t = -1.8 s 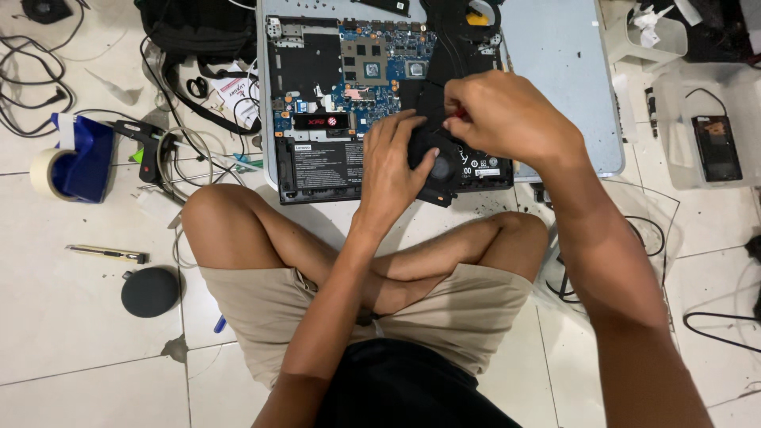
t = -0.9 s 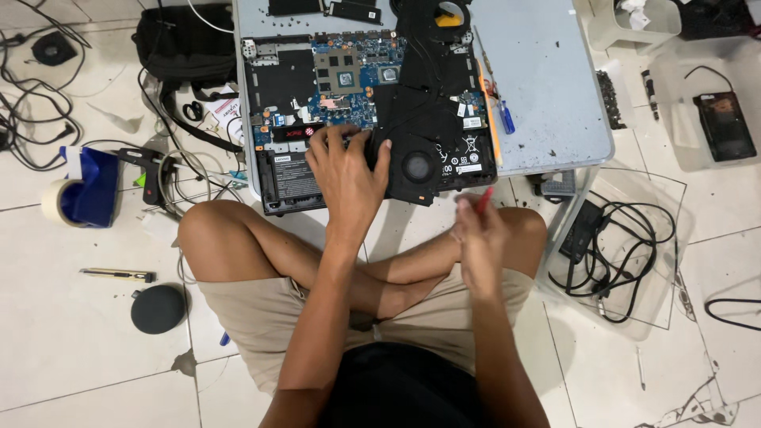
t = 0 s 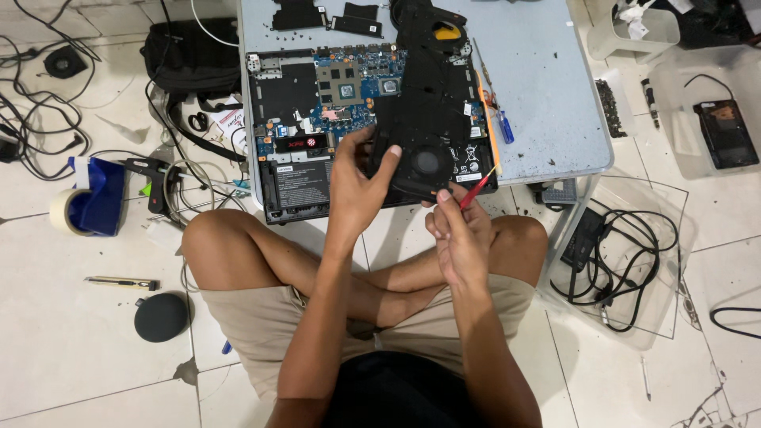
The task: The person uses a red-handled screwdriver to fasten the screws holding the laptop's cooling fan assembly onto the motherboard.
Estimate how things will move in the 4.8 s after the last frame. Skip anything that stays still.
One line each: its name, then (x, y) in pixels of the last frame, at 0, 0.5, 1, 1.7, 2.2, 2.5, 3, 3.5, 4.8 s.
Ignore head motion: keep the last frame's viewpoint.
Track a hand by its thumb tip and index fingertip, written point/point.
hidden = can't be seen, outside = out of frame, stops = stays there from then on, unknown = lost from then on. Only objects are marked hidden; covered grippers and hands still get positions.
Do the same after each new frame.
red-handled screwdriver: (476, 190) (464, 178) (452, 194) (481, 198) (458, 204) (458, 204) (456, 202) (453, 202) (467, 167)
black heatsink and cooling fan assembly: (428, 101) (421, 90) (414, 75) (400, 100) (392, 104) (397, 105) (396, 107) (402, 114) (411, 82)
left hand: (396, 147)/(370, 128) (397, 139)/(393, 144) (386, 154)/(393, 136) (369, 190)/(364, 159) (360, 193)/(354, 165) (363, 194)/(358, 167) (370, 192)/(370, 166) (376, 212)/(358, 163) (380, 167)/(380, 129)
right hand: (441, 194)/(438, 185) (425, 179)/(425, 169) (420, 198)/(425, 180) (494, 209)/(489, 188) (460, 204)/(454, 191) (461, 204)/(455, 188) (460, 202)/(452, 189) (460, 203)/(448, 191) (455, 167)/(465, 152)

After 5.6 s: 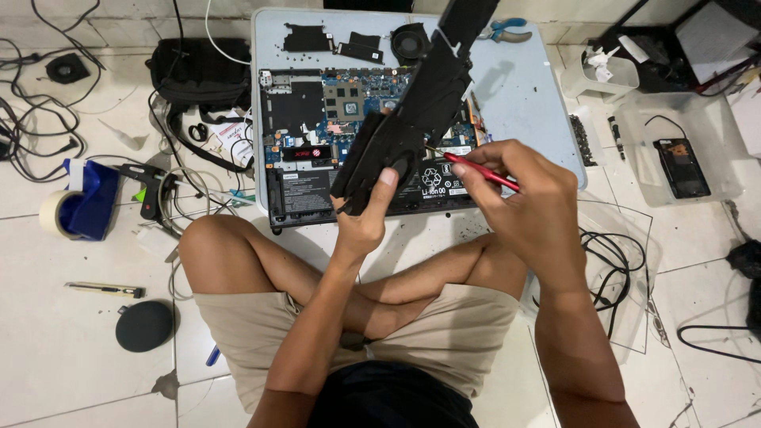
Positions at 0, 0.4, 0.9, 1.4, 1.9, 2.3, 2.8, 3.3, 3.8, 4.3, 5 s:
red-handled screwdriver: (474, 168) (471, 168) (465, 169) (461, 169) (461, 169) (461, 170) (465, 173) (466, 174) (464, 173) (458, 174) (484, 148)
black heatsink and cooling fan assembly: (428, 93) (424, 92) (423, 92) (416, 90) (420, 94) (421, 94) (423, 94) (425, 96) (420, 97) (416, 91) (485, 128)
left hand: (390, 168)/(396, 143) (386, 168)/(395, 144) (384, 170)/(390, 147) (378, 173)/(381, 144) (380, 173)/(368, 127) (380, 175)/(373, 135) (378, 182)/(373, 146) (380, 183)/(372, 146) (383, 178)/(380, 142) (374, 167)/(371, 143) (389, 151)/(392, 142)
right hand: (462, 163)/(470, 156) (459, 171)/(471, 156) (449, 172)/(462, 158) (436, 172)/(449, 157) (447, 168)/(452, 163) (446, 169)/(450, 165) (447, 167)/(455, 160) (448, 171)/(455, 164) (447, 171)/(454, 162) (442, 168)/(448, 165) (494, 156)/(491, 153)

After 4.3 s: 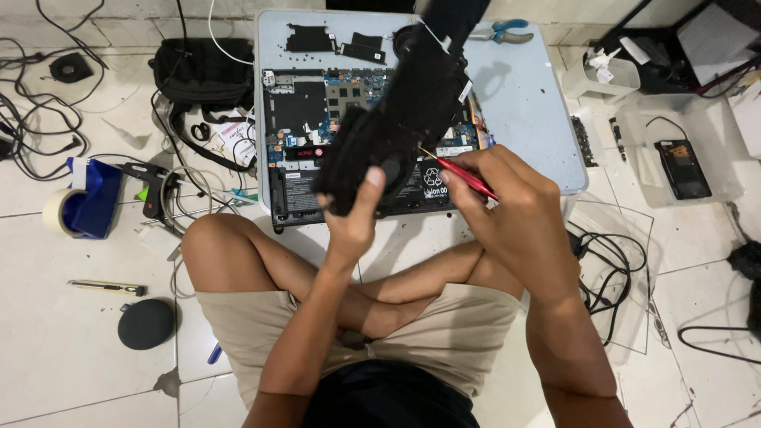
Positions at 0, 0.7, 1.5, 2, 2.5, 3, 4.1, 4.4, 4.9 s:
red-handled screwdriver: (463, 175) (487, 149) (445, 167) (459, 181) (448, 175) (445, 175) (438, 160) stops
black heatsink and cooling fan assembly: (421, 93) (488, 129) (438, 154) (441, 161) (439, 155) (439, 155) (427, 151) stops
left hand: (379, 168)/(375, 144) (393, 152)/(396, 143) (374, 173)/(378, 161) (372, 180)/(375, 168) (372, 179)/(378, 166) (372, 183)/(379, 167) (379, 177)/(381, 170) stops
right hand: (446, 168)/(452, 166) (497, 157)/(494, 154) (449, 172)/(449, 174) (459, 185)/(461, 186) (436, 174)/(434, 167) (435, 172)/(431, 169) (439, 167)/(436, 157) (442, 165)/(441, 160) (435, 161)/(438, 161)

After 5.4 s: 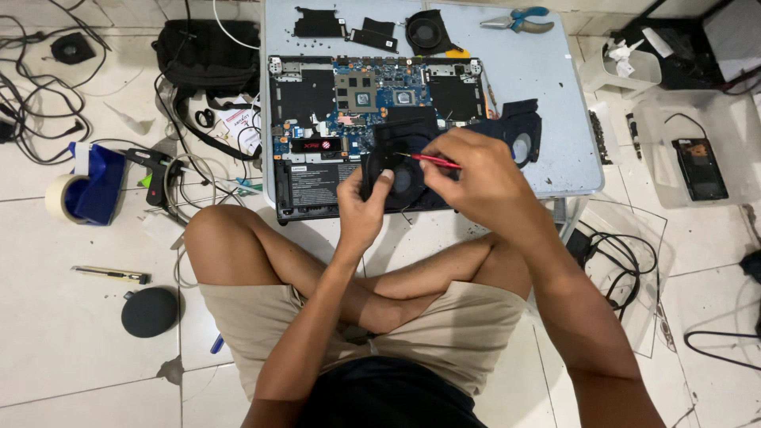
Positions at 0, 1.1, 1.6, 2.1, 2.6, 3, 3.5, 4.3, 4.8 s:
red-handled screwdriver: (433, 160) (431, 162) (419, 159) (417, 159) (429, 195) (427, 204) (426, 204) (405, 202) (411, 204)
black heatsink and cooling fan assembly: (436, 137) (434, 136) (427, 133) (425, 130) (453, 140) (454, 142) (454, 142) (449, 143) (446, 144)
left hand: (386, 173)/(390, 186) (387, 172)/(390, 191) (391, 173)/(389, 194) (388, 166)/(396, 189) (358, 153)/(402, 161) (361, 153)/(405, 160) (361, 155)/(402, 159) (363, 162)/(391, 154) (366, 167)/(391, 154)
right hand: (421, 160)/(425, 158) (420, 161)/(422, 159) (419, 161)/(419, 159) (414, 159)/(423, 165) (419, 197)/(419, 194) (418, 205)/(417, 203) (419, 205)/(416, 202) (408, 203)/(417, 211) (415, 205)/(414, 200)

